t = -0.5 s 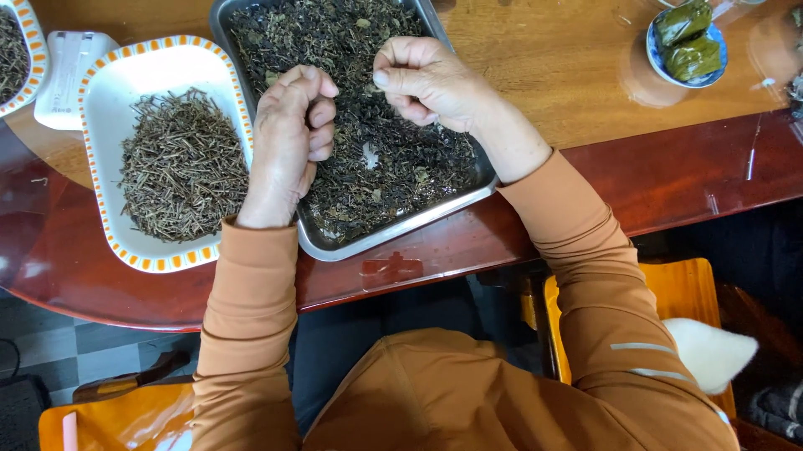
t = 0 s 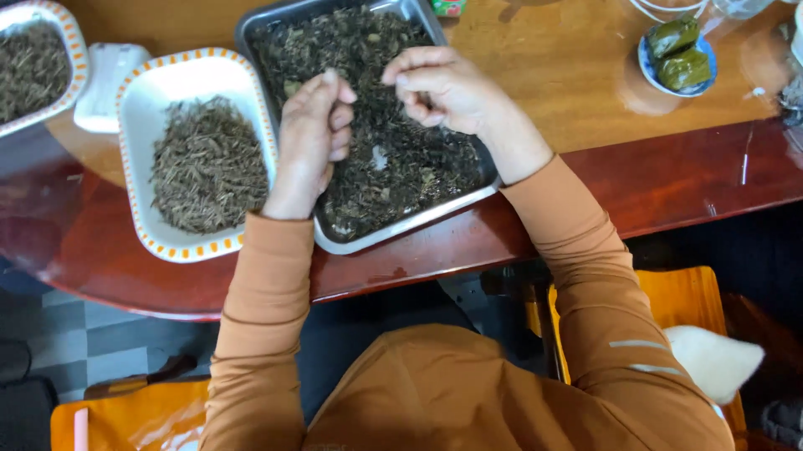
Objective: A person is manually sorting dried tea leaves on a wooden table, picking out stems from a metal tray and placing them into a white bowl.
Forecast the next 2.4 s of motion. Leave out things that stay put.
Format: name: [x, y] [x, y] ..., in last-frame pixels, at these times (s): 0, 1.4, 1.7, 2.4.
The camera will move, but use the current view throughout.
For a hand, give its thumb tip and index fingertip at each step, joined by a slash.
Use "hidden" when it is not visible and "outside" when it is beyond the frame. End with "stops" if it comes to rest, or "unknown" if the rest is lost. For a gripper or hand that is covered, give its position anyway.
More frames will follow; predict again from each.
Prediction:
metal tray of dried tea leaves: [370, 119] [370, 119] [370, 119] [399, 111]
left hand: [332, 72]/[346, 97] [204, 105]/[173, 51] [251, 145]/[182, 110] [390, 214]/[377, 195]
right hand: [394, 83]/[387, 83] [170, 53]/[192, 14] unknown

